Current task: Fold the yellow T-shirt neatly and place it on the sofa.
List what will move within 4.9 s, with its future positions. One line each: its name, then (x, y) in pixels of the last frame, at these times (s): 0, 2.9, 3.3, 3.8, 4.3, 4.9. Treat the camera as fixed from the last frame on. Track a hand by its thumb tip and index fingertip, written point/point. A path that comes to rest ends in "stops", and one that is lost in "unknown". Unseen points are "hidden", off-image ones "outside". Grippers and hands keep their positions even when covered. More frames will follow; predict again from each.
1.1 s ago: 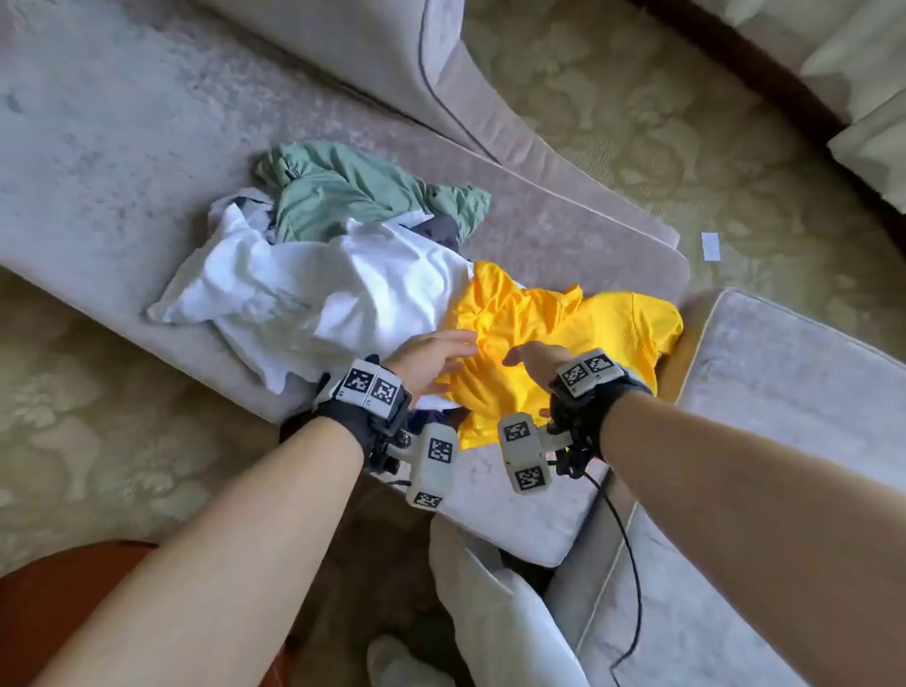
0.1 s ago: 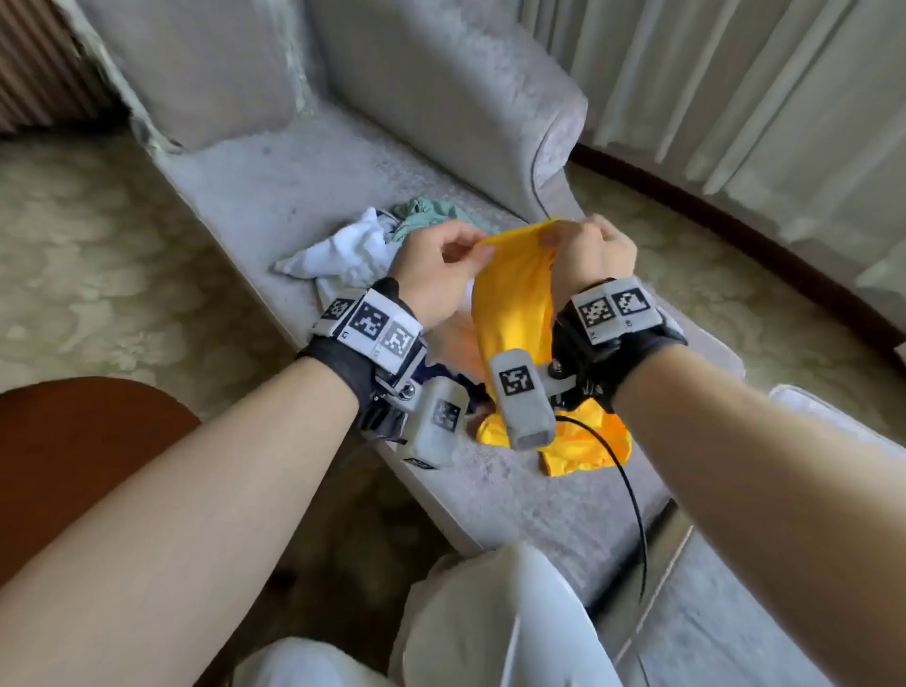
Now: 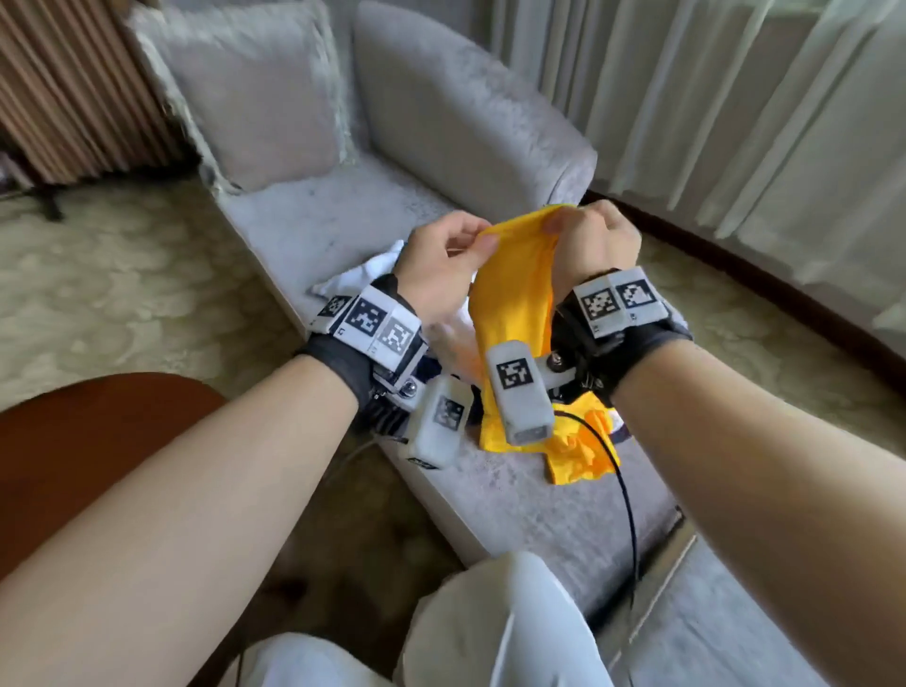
yellow T-shirt: (518, 314) outside hidden outside hidden hidden
left hand: (491, 235)/(495, 235) outside unknown
right hand: (542, 230)/(557, 237) outside unknown

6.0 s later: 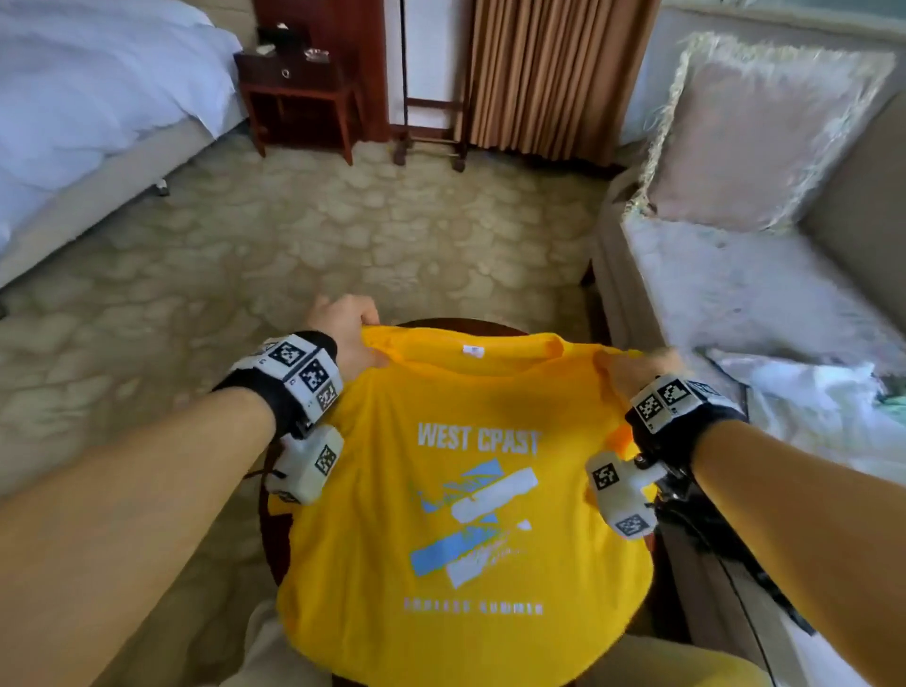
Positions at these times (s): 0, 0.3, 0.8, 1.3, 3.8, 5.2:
yellow T-shirt: (467, 510) (469, 496) (448, 524) (452, 519) (381, 534) (395, 518)
left hand: (388, 366)/(373, 341) (403, 353)/(370, 331) (312, 447)/(289, 407) (289, 394)/(273, 408) (186, 441)/(178, 444) (259, 405)/(269, 411)
right hand: (603, 355)/(625, 376) (570, 352)/(613, 373) (514, 483)/(543, 456) (542, 432)/(573, 415) (322, 525)/(361, 430) (335, 484)/(381, 403)

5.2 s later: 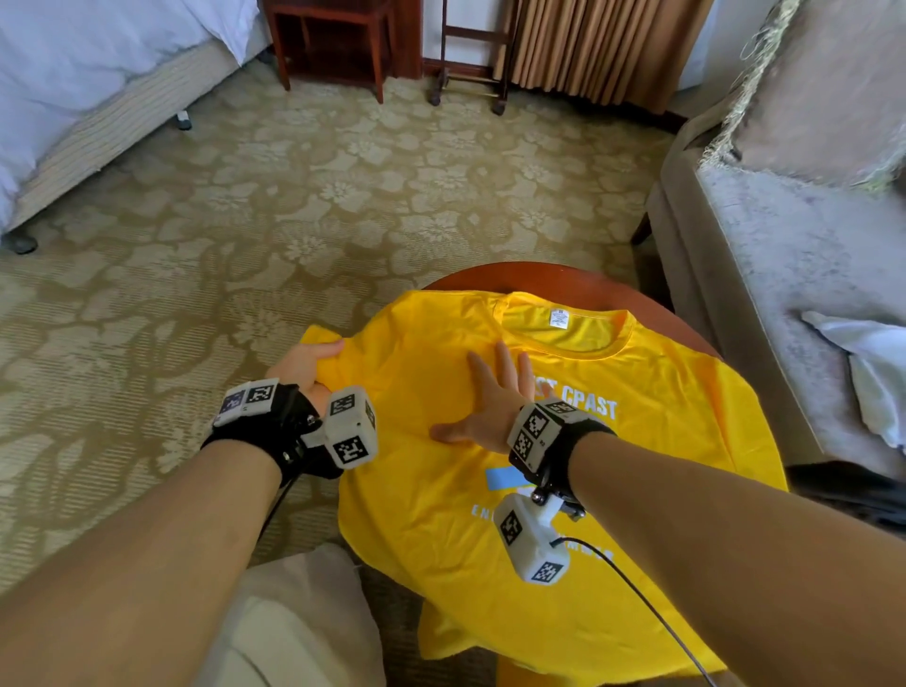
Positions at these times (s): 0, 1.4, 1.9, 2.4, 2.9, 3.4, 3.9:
yellow T-shirt: (503, 475) (527, 485) (530, 449) (559, 456) (539, 432) (501, 430) (542, 418)
left hand: (349, 344)/(353, 353) (476, 379)/(464, 369) (733, 428)/(727, 413) (769, 461)/(761, 430) (709, 407)/(711, 393) (649, 409)/(639, 401) (693, 432)/(653, 395)
right hand: (430, 435)/(471, 350) (538, 367)/(554, 360) (800, 467)/(786, 488) (799, 480)/(797, 495) (787, 416)/(789, 378) (716, 431)/(718, 401) (711, 520)/(723, 501)

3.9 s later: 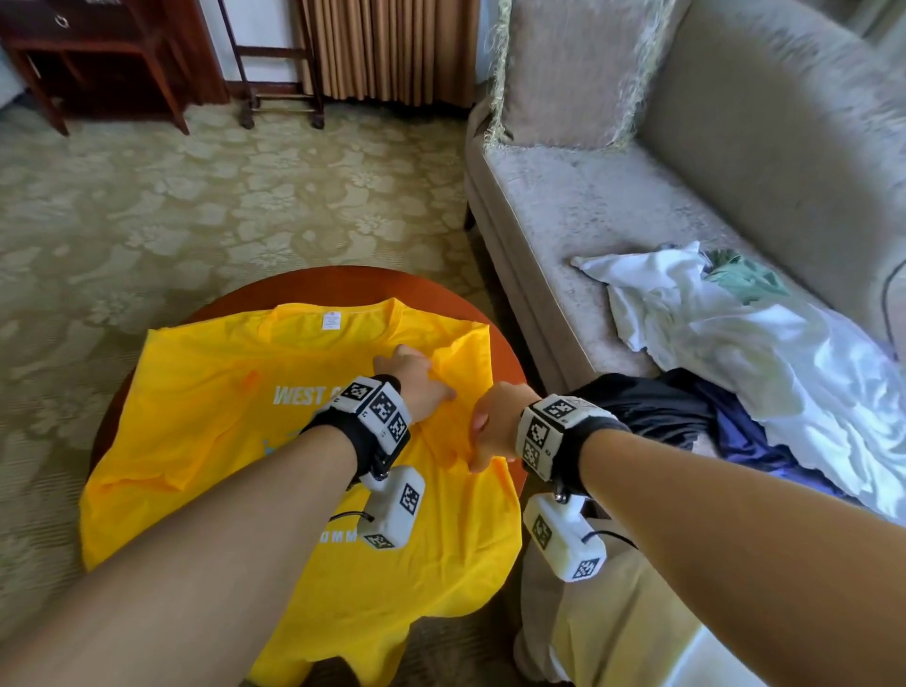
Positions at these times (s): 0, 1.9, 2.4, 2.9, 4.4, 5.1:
yellow T-shirt: (297, 418) (351, 448) (360, 449) (343, 556) (348, 522) (342, 456)
left hand: (454, 388)/(426, 365) (175, 336)/(176, 315) (120, 327)/(121, 306) (181, 527)/(150, 490) (253, 462)/(196, 416) (215, 345)/(192, 322)
right hand: (463, 460)/(483, 439) (459, 324)/(463, 322) unknown

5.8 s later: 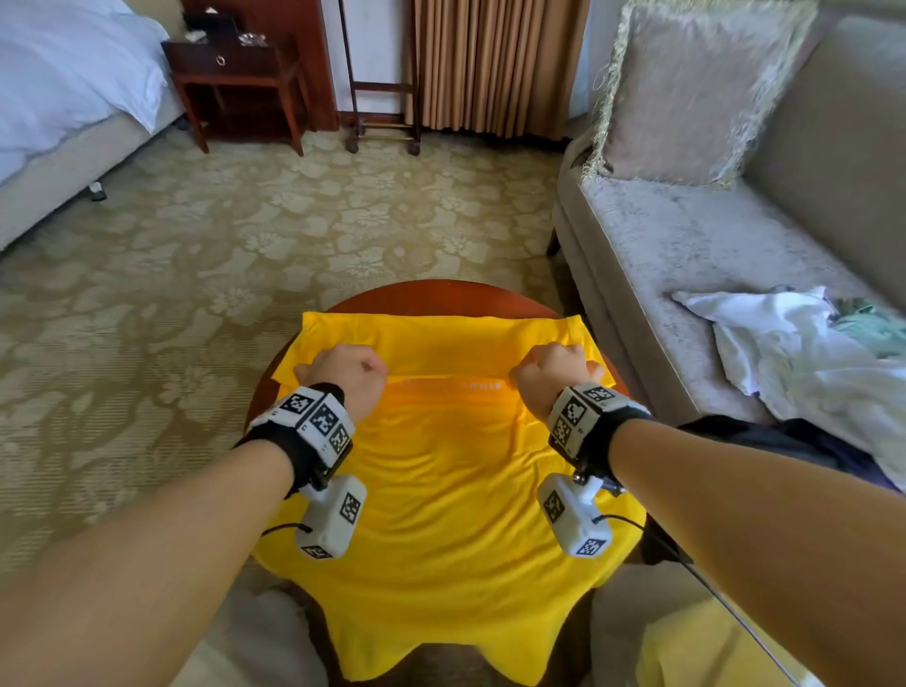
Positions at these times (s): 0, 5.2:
yellow T-shirt: (446, 467) (441, 398)
left hand: (376, 371)/(387, 378) (298, 322)/(298, 314)
right hand: (525, 369)/(522, 380) (573, 304)/(589, 315)

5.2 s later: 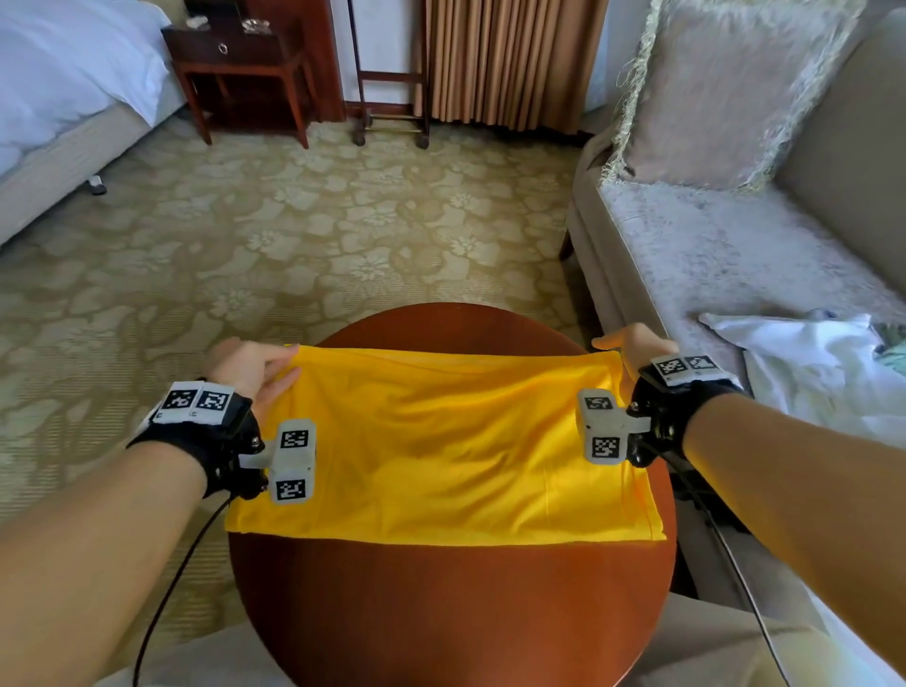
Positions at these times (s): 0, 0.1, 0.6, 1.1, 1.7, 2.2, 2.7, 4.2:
yellow T-shirt: (450, 446) (449, 447) (446, 448) (466, 473) (528, 538) (545, 620) outside (513, 499)
left hand: (293, 360)/(293, 349) (311, 353)/(292, 353) (359, 445)/(332, 414) (359, 497)/(318, 461) (454, 633)/(383, 626) outside outside (447, 390)/(415, 436)
right hand: (598, 343)/(616, 353) (610, 347)/(625, 354) (537, 469)/(563, 418) (469, 520)/(505, 449) (598, 610)/(649, 586) outside outside (596, 404)/(617, 440)

